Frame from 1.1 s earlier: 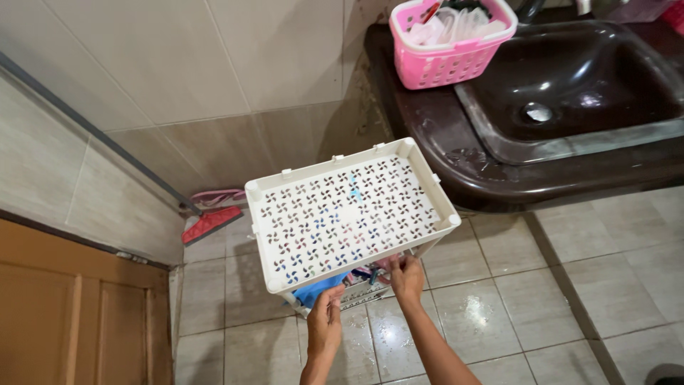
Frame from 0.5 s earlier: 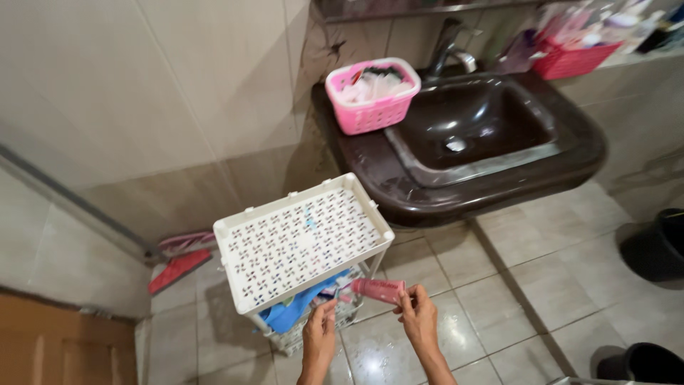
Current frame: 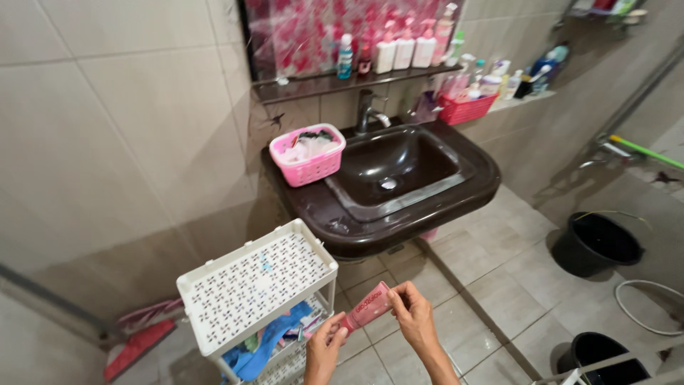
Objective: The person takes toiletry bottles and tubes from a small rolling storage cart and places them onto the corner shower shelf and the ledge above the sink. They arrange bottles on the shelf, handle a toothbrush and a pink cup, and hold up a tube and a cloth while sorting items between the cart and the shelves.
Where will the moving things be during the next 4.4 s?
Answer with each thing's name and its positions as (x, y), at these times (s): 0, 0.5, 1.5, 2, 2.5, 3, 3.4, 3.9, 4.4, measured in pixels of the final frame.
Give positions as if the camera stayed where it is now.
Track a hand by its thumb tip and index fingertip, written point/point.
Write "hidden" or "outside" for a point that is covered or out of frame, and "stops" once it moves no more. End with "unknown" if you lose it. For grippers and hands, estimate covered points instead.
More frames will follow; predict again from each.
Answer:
pink squeeze tube: (368, 308) (415, 288) (571, 363) outside outside outside outside outside outside
left hand: (347, 323)/(345, 306) (402, 311)/(402, 292) (532, 336)/(540, 328) outside outside outside outside outside outside
right hand: (391, 292)/(391, 298) (455, 276)/(452, 277) (642, 378)/(636, 380) outside outside outside outside outside outside

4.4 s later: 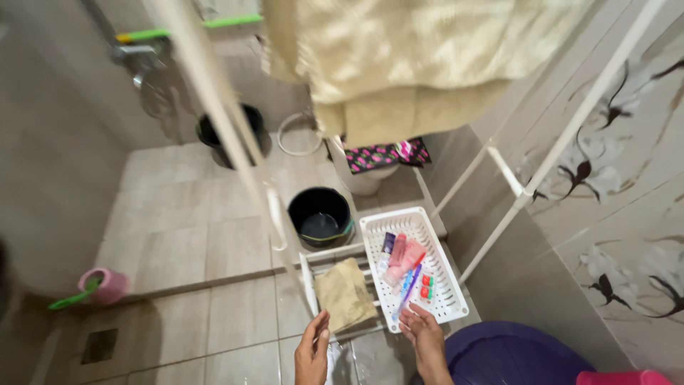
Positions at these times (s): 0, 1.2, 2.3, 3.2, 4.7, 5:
left hand: (327, 330)/(323, 310) outside outside outside outside outside
right hand: (408, 308)/(407, 294) outside outside outside outside outside

